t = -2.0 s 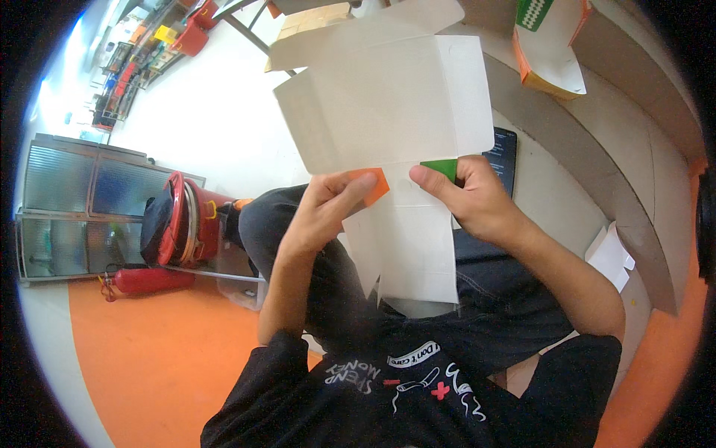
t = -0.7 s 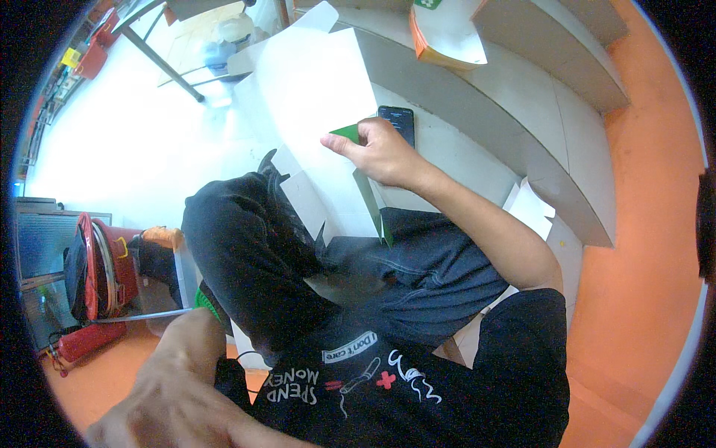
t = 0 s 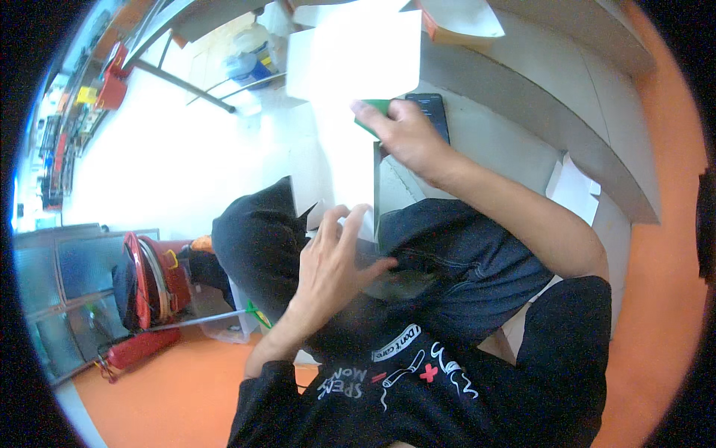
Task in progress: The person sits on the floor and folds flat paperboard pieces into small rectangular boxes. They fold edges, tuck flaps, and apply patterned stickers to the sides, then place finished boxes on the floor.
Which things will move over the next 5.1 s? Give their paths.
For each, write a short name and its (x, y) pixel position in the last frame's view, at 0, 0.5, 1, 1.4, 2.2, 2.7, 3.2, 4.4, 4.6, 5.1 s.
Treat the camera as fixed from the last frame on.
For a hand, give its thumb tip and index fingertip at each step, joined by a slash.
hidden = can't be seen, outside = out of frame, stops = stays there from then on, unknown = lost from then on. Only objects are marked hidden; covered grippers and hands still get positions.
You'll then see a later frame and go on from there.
white paperboard box blank with orange, green and yellow print: (345, 110) (345, 95) (271, 134) (252, 217) (262, 272) (266, 267) (273, 291) (277, 279) (279, 276) (295, 317)
left hand: (380, 254)/(358, 209) (331, 232)/(327, 216) (327, 253)/(323, 239) (321, 273)/(319, 260) (308, 249)/(324, 246) (310, 272)/(296, 254) (347, 289)/(326, 244) (361, 259)/(339, 257) (345, 267)/(339, 267) (348, 289)/(349, 290)
right hand: (349, 108)/(347, 126) (329, 161)/(310, 137) (321, 189)/(320, 188) (307, 223)/(324, 224) (329, 274)/(325, 245) (339, 272)/(338, 266) (329, 275)/(341, 271) (333, 231)/(336, 229) (334, 243)/(338, 241) (350, 270)/(356, 265)

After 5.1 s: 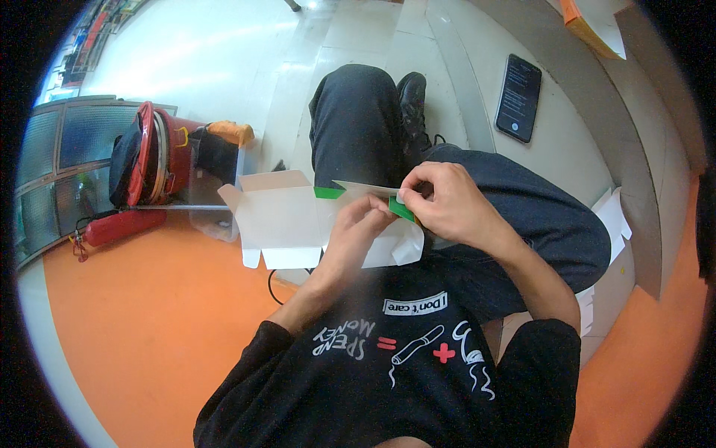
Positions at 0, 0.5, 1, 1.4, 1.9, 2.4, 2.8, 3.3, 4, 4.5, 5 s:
white paperboard box blank with orange, green and yellow print: (315, 224) (312, 228) (317, 216) (312, 233) (321, 174) (383, 101) (368, 97) (369, 96) (375, 90) (372, 87) (358, 94)
left hand: (387, 213)/(386, 215) (386, 211)/(389, 208) (390, 197)/(397, 198) (379, 216)/(384, 217) (391, 186)/(394, 187) (363, 175)/(359, 175) (359, 188)/(361, 186) (375, 198)/(374, 187) (368, 195)/(372, 184) (372, 198)/(374, 183) (341, 190)/(354, 165)
right hand: (405, 190)/(408, 189) (402, 190)/(405, 190) (406, 180)/(409, 183) (395, 209)/(399, 208) (412, 184)/(412, 188) (378, 190)/(373, 186) (375, 191)/(377, 193) (381, 195)/(381, 195) (380, 200)/(380, 196) (377, 199)/(383, 192) (415, 157)/(418, 133)

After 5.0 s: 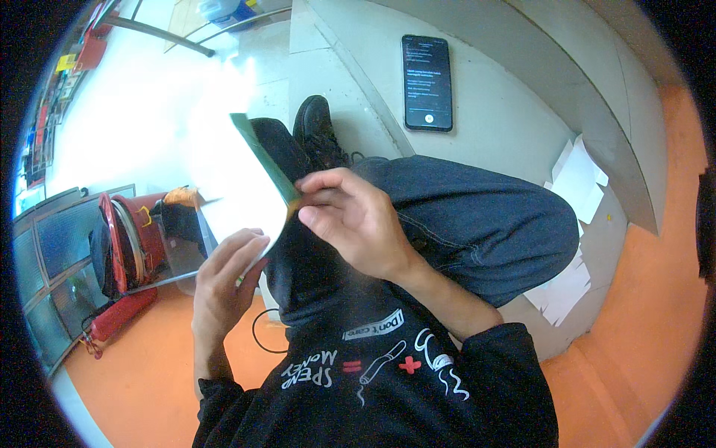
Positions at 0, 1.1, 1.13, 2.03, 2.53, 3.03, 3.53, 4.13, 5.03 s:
white paperboard box blank with orange, green and yellow print: (235, 174) (195, 196) (194, 197) (213, 268) (233, 257) (233, 255) (239, 255) stops
left hand: (261, 262)/(260, 240) (229, 209)/(223, 204) (224, 210)/(221, 206) (181, 208)/(177, 208) (209, 198)/(206, 197) (206, 209)/(207, 202) (223, 211)/(220, 205) (213, 211)/(214, 198) (220, 210)/(213, 196)
right hand: (304, 219)/(303, 189) (255, 204)/(254, 186) (250, 207)/(250, 189) (194, 194)/(193, 189) (217, 185)/(219, 176) (215, 194)/(225, 192) (230, 201)/(236, 191) (226, 202)/(228, 198) (220, 212)/(232, 203)

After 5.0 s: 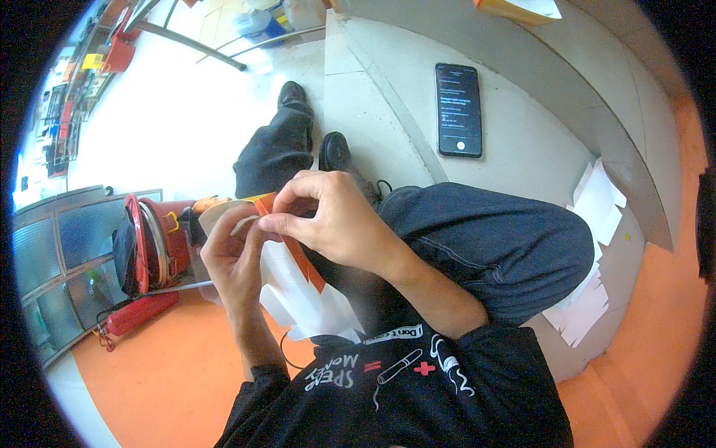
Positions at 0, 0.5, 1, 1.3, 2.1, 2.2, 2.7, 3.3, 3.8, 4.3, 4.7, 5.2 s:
white paperboard box blank with orange, green and yellow print: (282, 267) (289, 271) (285, 273) (282, 248) (240, 125) (234, 125) (227, 165) (230, 188) (231, 195) (231, 191) (219, 184) (209, 180)
left hand: (263, 222)/(257, 208) (269, 231)/(263, 202) (262, 242)/(269, 205) (192, 193)/(196, 177) (235, 211)/(228, 219) (216, 203)/(207, 216) (217, 119)/(215, 132) (250, 177)/(243, 166) (257, 179)/(250, 167) (254, 180)/(256, 168) (259, 175)/(264, 163) (259, 173)/(265, 157)
right hand: (266, 223)/(277, 216) (276, 202)/(286, 187) (268, 199)/(271, 179) (271, 188)/(273, 173) (279, 170)/(293, 116) (277, 175)/(287, 117) (269, 212)/(256, 161) (279, 174)/(288, 159) (281, 172)/(283, 160) (277, 170)/(286, 165) (282, 170)/(295, 163) (285, 164)/(295, 163)

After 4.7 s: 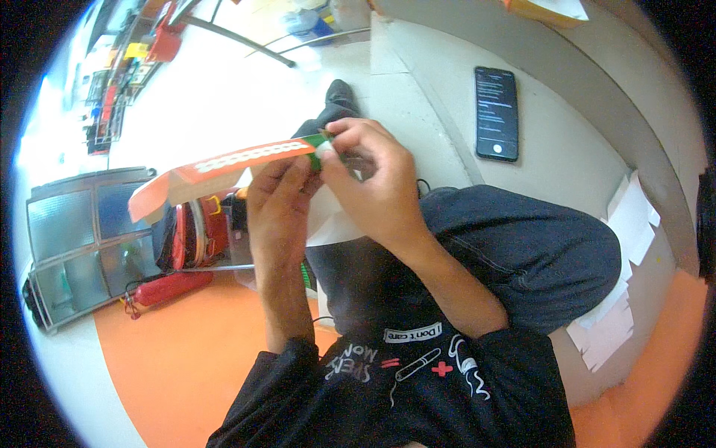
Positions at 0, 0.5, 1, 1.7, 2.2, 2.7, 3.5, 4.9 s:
white paperboard box blank with orange, green and yellow print: (263, 166) (253, 162) (263, 164) (272, 168) (276, 172) (272, 180) (264, 183) (291, 157)
left hand: (302, 161)/(307, 151) (301, 159)/(308, 146) (308, 163)/(309, 150) (320, 165)/(322, 152) (314, 163)/(319, 156) (313, 169)/(315, 163) (304, 174)/(303, 164) (302, 206)/(308, 183)
right hand: (322, 157)/(335, 152) (326, 153)/(335, 153) (324, 156)/(329, 150) (331, 161)/(340, 154) (329, 163)/(337, 153) (335, 165)/(343, 163) (318, 175)/(332, 172) (352, 150)/(360, 138)

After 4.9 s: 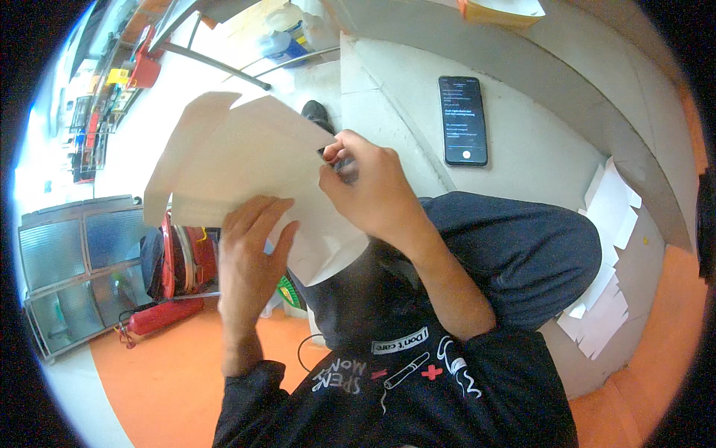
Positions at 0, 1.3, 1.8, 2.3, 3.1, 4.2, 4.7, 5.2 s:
white paperboard box blank with orange, green and yellow print: (266, 181) (245, 170) (256, 175) (255, 165) (249, 150) (278, 204) (273, 225) (286, 221)
left hand: (281, 227)/(284, 205) (235, 143)/(250, 132) (248, 150)/(256, 134) (243, 144)/(250, 128) (241, 166)/(250, 140) (316, 217)/(295, 165) (325, 216)/(302, 185) (322, 223)/(315, 213)
right hand: (322, 171)/(329, 159) (293, 219)/(281, 183) (284, 229)/(280, 202) (276, 219)/(274, 201) (283, 217)/(273, 173) (293, 181)/(306, 158) (305, 179)/(303, 162) (317, 167)/(320, 156)

